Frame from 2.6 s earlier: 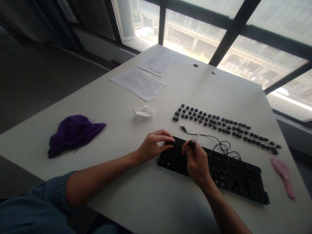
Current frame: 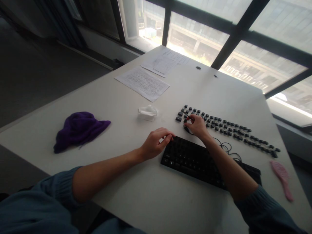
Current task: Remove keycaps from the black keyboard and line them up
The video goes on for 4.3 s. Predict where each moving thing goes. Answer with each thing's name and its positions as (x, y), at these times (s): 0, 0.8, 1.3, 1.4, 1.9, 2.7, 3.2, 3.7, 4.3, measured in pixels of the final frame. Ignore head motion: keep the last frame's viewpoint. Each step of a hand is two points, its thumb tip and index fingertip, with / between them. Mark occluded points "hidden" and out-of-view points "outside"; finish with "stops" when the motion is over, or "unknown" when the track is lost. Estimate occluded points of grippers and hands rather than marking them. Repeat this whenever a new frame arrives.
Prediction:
keycap puller: (190, 121) (219, 131) (196, 147) (194, 145) (186, 143) (194, 149) (189, 141) (188, 142) (190, 159)
left hand: (171, 136)/(175, 138) (175, 146)/(180, 137) (174, 171)/(184, 144) stops
right hand: (185, 123)/(187, 121) (212, 130)/(201, 130) (187, 149)/(187, 151) (186, 147)/(187, 149) (181, 146)/(182, 149) (185, 151)/(186, 154) (182, 144)/(184, 150) (181, 145)/(183, 151) (182, 157)/(179, 157)

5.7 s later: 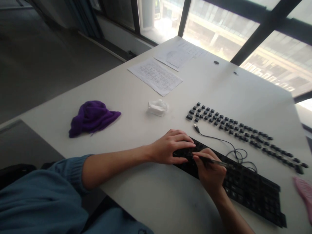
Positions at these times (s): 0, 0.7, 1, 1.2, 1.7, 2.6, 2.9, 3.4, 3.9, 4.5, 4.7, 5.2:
keycap puller: (209, 161) (207, 172) (216, 167) (217, 161) (197, 158) (210, 123) (210, 124) (210, 124) (209, 124) (248, 146) (234, 156) (209, 149)
black keycap: hidden (190, 156) (194, 157) (194, 151) (188, 149) (202, 122) stops
left hand: (188, 162)/(197, 148) (189, 159)/(195, 154) (190, 157)/(194, 151) (186, 144)/(193, 142) (187, 153)/(196, 141) (181, 142)/(189, 130) (182, 140)/(189, 130) (181, 139)/(187, 132) (181, 139)/(187, 134) (182, 139)/(187, 136) (186, 149)/(192, 142) (181, 171)/(195, 136)
right hand: (195, 156)/(193, 156) (191, 162)/(190, 160) (197, 162)/(196, 163) (206, 155)/(201, 157) (192, 154)/(190, 150) (204, 123)/(205, 125) (203, 123)/(203, 123) (204, 124)/(204, 123) (203, 124)/(203, 123) (237, 142)/(224, 134) (220, 155)/(213, 151) (200, 149)/(200, 153)

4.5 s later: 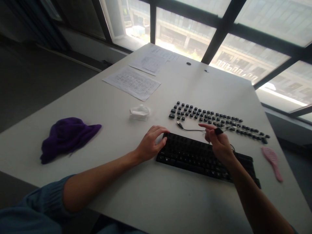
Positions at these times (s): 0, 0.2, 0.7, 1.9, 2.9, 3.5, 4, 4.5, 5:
keycap puller: (219, 131) (211, 142) (191, 142) (187, 152) (195, 146) (196, 148) (193, 160) stops
black keycap: hidden hidden hidden hidden hidden (184, 147) (176, 152) (177, 133) (193, 119)
left hand: (165, 138)/(170, 134) (171, 147)/(175, 139) (171, 169)/(177, 133) (172, 169)/(177, 135) (177, 159)/(180, 137) (181, 149)/(185, 148) (177, 156)/(176, 151) (177, 135)/(175, 129) (191, 121)/(193, 119)
right hand: (210, 130)/(201, 125) (200, 144)/(194, 142) (183, 143)/(184, 147) (181, 152)/(178, 154) (185, 147)/(184, 148) (188, 149)/(186, 150) (188, 157)/(184, 161) (185, 160)/(183, 160) (184, 158)/(181, 158)

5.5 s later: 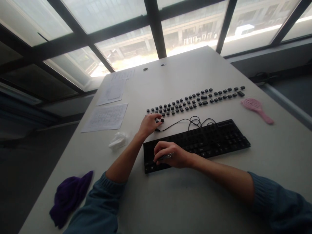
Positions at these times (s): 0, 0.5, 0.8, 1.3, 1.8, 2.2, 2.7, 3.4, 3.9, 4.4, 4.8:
keycap puller: (165, 157) (170, 133) (166, 141) (165, 144) (164, 149) (167, 152) (168, 148) (170, 144) (169, 146) (170, 143) (169, 141)
left hand: (161, 122)/(162, 117) (148, 142)/(151, 138) (164, 171)/(159, 144) (165, 170)/(161, 146) (165, 170)/(162, 146) (165, 169)/(162, 146) (165, 169)/(162, 147) (165, 170)/(162, 146) (164, 154)/(165, 150) (161, 154)/(163, 143) (160, 153)/(163, 146)
right hand: (156, 164)/(156, 164) (163, 139)/(167, 135) (163, 147)/(167, 148) (163, 148)/(166, 151) (162, 154)/(161, 155) (162, 157)/(166, 159) (164, 153)/(165, 154) (164, 149)/(166, 151) (162, 151)/(164, 153) (162, 149)/(164, 151) (162, 146)/(164, 147)

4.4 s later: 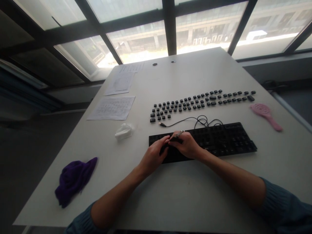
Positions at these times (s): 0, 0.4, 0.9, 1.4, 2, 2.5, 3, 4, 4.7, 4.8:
keycap puller: (177, 138) (176, 136) (176, 136) (175, 135) (175, 137) (175, 137) (174, 138) hidden (181, 126) (180, 127)
black keycap: (168, 142) (168, 141) (168, 143) (170, 145) (167, 142) (166, 144) (165, 143) (174, 114) stops
left hand: (167, 148)/(170, 137) (166, 147)/(169, 140) (166, 147)/(169, 143) (168, 149)/(172, 146) (166, 148)/(169, 145) (166, 150)/(168, 147) (167, 146)/(166, 145) (174, 116)/(175, 112) (164, 141)/(167, 137) (166, 148)/(169, 141)

